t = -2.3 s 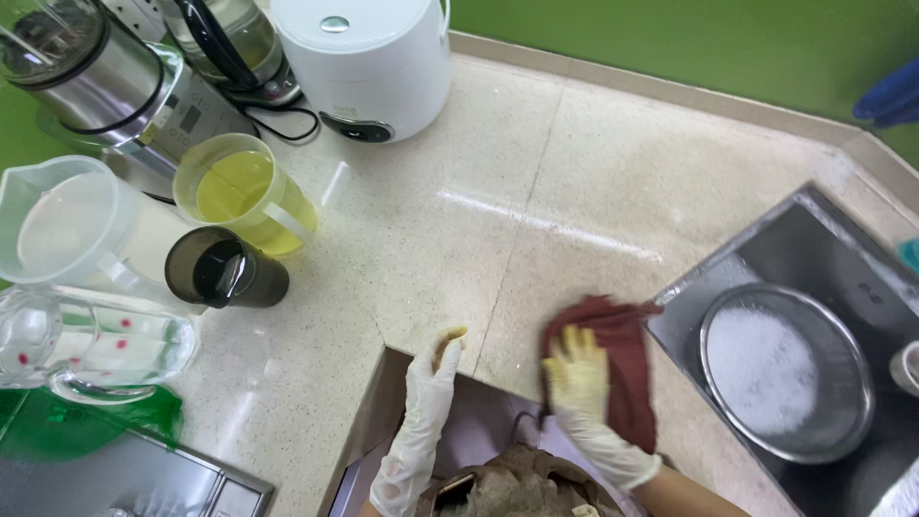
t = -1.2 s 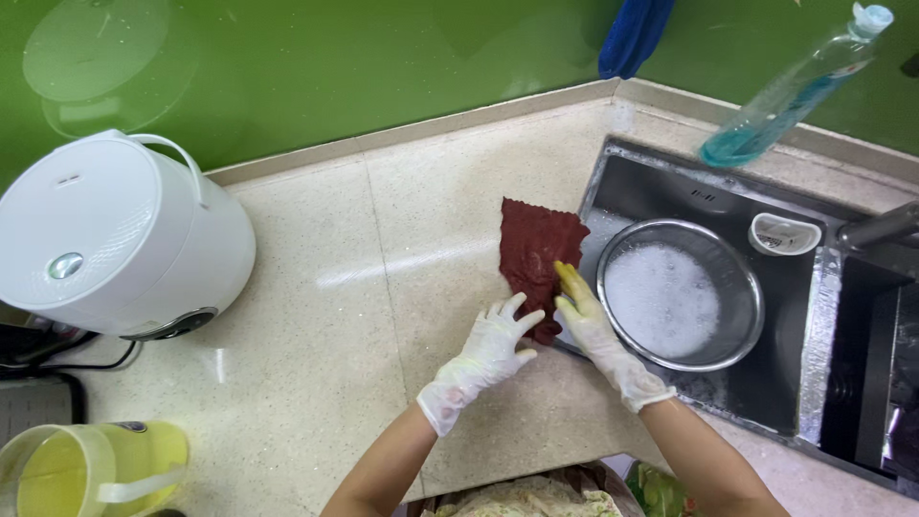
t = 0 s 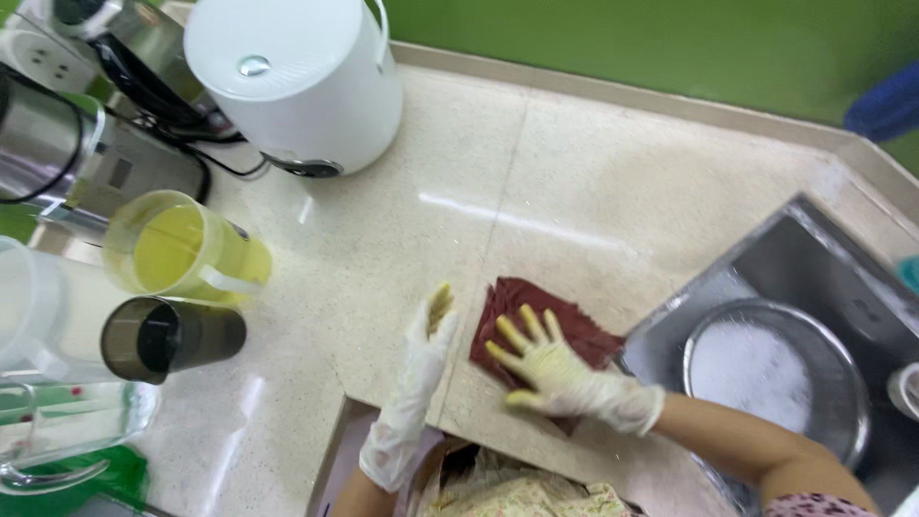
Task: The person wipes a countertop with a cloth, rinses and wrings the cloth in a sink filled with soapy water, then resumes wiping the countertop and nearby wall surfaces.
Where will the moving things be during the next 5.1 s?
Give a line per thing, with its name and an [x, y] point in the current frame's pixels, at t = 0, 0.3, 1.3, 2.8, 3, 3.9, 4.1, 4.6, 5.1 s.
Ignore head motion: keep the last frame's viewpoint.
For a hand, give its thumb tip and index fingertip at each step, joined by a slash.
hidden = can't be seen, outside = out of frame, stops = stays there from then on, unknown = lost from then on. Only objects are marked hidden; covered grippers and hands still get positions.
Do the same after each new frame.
dark red cloth: [538, 337] [427, 232] [704, 251] [734, 515] outside [771, 372] [764, 379] [757, 384] [752, 388]
left hand: [453, 314]/[444, 287] [419, 319]/[412, 299] [533, 324]/[536, 308] [550, 365]/[560, 355] [625, 379]/[633, 370] [729, 366]/[723, 363] [723, 353]/[704, 367] [753, 355]/[732, 366] [745, 365]/[728, 388]
right hand: [504, 394]/[488, 343] [402, 273]/[391, 242] [707, 252]/[727, 229] [730, 502]/[745, 491] outside [729, 374]/[753, 358] [756, 388]/[772, 371] [787, 380]/[796, 395] [796, 380]/[793, 391]

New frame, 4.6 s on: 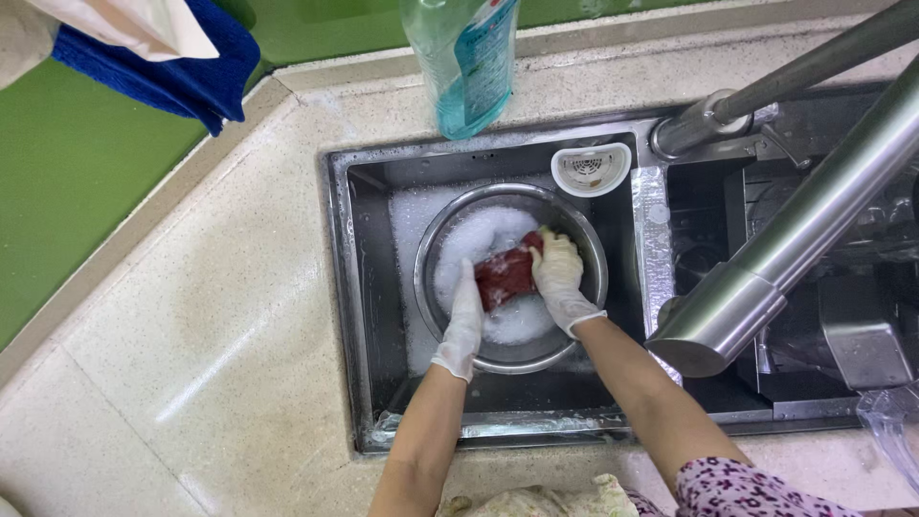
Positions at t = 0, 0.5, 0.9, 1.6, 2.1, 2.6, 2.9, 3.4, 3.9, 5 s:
dark red cloth: [507, 273] [508, 279] [542, 269] [538, 276] [536, 252] [534, 270] [541, 274] [555, 282] hidden [537, 261]
metal faucet lever: [783, 146] [783, 146] [769, 136] [789, 139] [805, 142] stops
left hand: [479, 261]/[487, 270] [491, 262]/[507, 280] [558, 258]/[562, 267] [522, 271]/[552, 267] [512, 226]/[536, 226] [518, 231]/[546, 234] [535, 229]/[565, 230] [542, 286]/[568, 266] [503, 263]/[529, 255] [547, 264]/[544, 245]
right hand: [516, 251]/[535, 249] [513, 255]/[527, 255] [697, 187]/[697, 188] [526, 286]/[527, 263] [538, 260]/[548, 243] [545, 240]/[546, 239] [540, 248]/[540, 247] [567, 274]/[563, 252] [503, 275]/[513, 276] [553, 239]/[546, 240]

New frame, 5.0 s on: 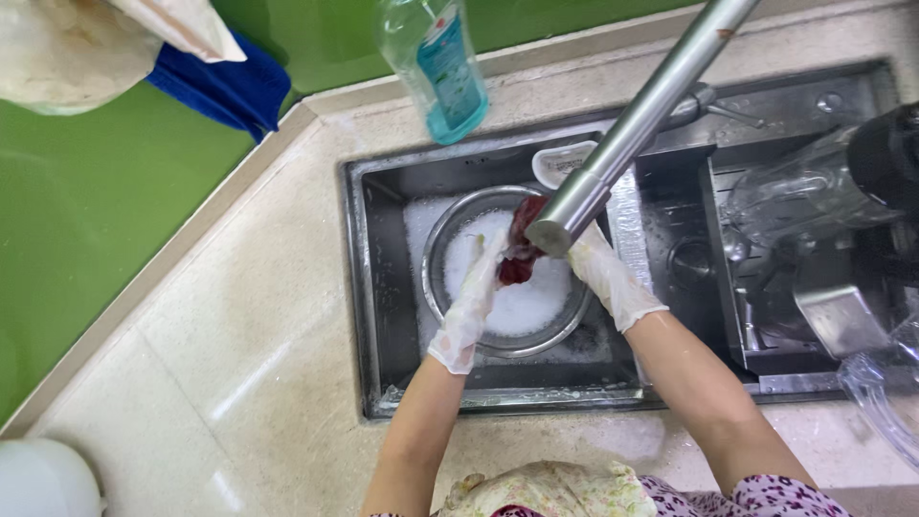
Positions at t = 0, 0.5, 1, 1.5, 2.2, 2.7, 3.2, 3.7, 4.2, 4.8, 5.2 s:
dark red cloth: [521, 241] [519, 250] [516, 258] [531, 227] [539, 262] [538, 274] [537, 193] [542, 250] [530, 268] [517, 288] [485, 304]
left hand: [522, 236]/[525, 225] [520, 244]/[536, 237] [513, 228]/[530, 231] [504, 226]/[531, 243] [534, 239]/[556, 246] [561, 257]/[555, 259] [557, 219]/[567, 223] [564, 250]/[574, 261] [573, 320]/[547, 334] [518, 301]/[503, 263] [443, 354]/[469, 345]
right hand: [536, 223]/[534, 228] [518, 241]/[524, 244] [535, 246]/[545, 233] [535, 239]/[536, 231] [541, 223]/[520, 230] [500, 238]/[484, 225] [614, 194]/[641, 165] [565, 231]/[577, 200] [516, 290]/[488, 287] [530, 291]/[522, 280] [476, 315]/[482, 286]

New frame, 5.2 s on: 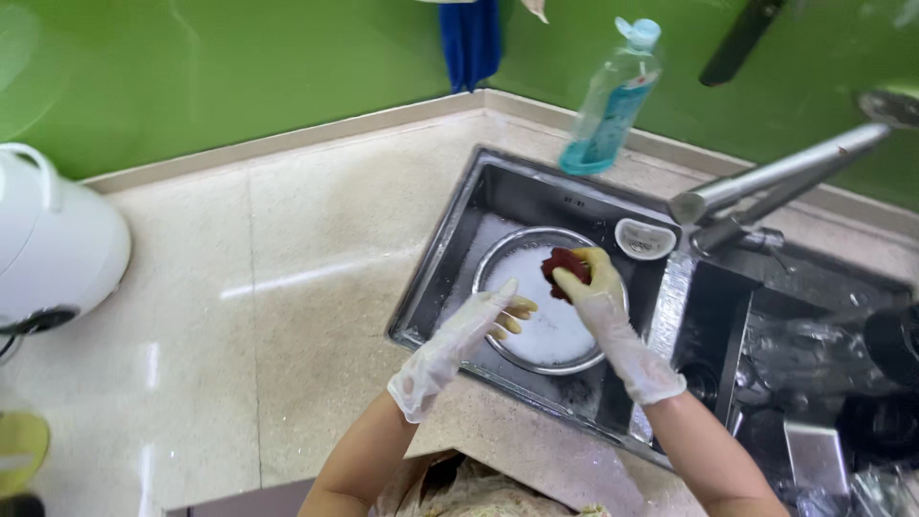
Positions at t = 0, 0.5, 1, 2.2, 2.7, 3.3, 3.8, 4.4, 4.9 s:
dark red cloth: [566, 271] [395, 301] [326, 219] [363, 138] [229, 277] [176, 439] [265, 341] [247, 226] [111, 504]
left hand: [514, 291]/[525, 304] [347, 295]/[364, 286] [279, 244]/[295, 235] [256, 303]/[276, 301] [202, 405]/[219, 389] [135, 467]/[159, 447] [234, 371]/[257, 359] [229, 410]/[242, 394] outside
right hand: [558, 273]/[567, 260] [447, 282]/[457, 273] [353, 218]/[369, 171] [333, 148]/[373, 117] [230, 279]/[186, 262] [191, 479]/[144, 470] [253, 408]/[247, 391] [211, 273]/[209, 229] outside

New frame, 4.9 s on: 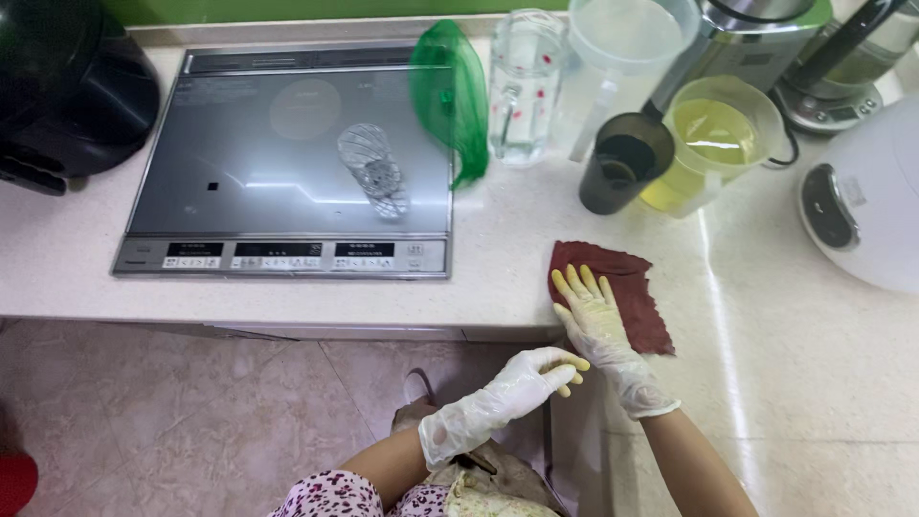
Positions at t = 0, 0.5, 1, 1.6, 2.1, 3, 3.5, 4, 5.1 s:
dark red cloth: [610, 294] [455, 202] [297, 157] [199, 125] [230, 87] outside [62, 276] [417, 286] [654, 392]
left hand: [573, 372]/[585, 368] [311, 262]/[323, 249] [230, 265]/[237, 249] [89, 264]/[104, 252] [84, 304]/[101, 294] outside outside/[14, 313] [125, 313]/[149, 308] [285, 313]/[305, 312]
right hand: [555, 309]/[555, 274] [408, 206]/[420, 171] [264, 163]/[266, 135] [180, 134]/[181, 120] [196, 91]/[206, 63] outside [76, 302]/[29, 276] [396, 281]/[415, 270] [614, 338]/[661, 336]

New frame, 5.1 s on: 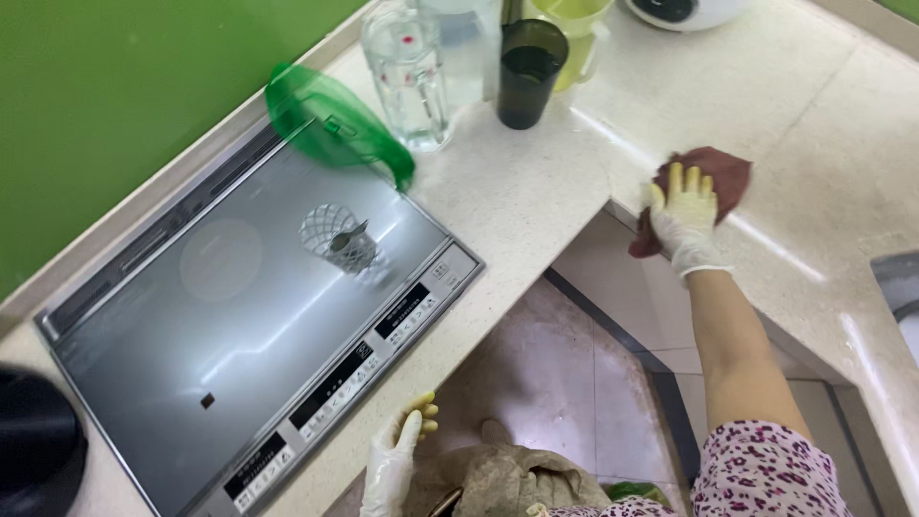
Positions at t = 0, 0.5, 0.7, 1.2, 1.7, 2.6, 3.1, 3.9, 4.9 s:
dark red cloth: [696, 194] [831, 322] outside [748, 281] [821, 262] [907, 57] outside outside outside
left hand: [417, 417]/[426, 401] [525, 337]/[539, 334] [565, 335]/[577, 334] [685, 261]/[694, 262] [737, 218]/[742, 218] [693, 220]/[695, 218] [753, 168]/[751, 162] [882, 159]/[904, 111] [871, 159]/[886, 119]
right hand: [638, 189]/[661, 159] [769, 348]/[820, 307] [881, 516]/outside [728, 336]/[720, 291] [821, 261]/[831, 228] [875, 71]/[895, 52] outside outside outside

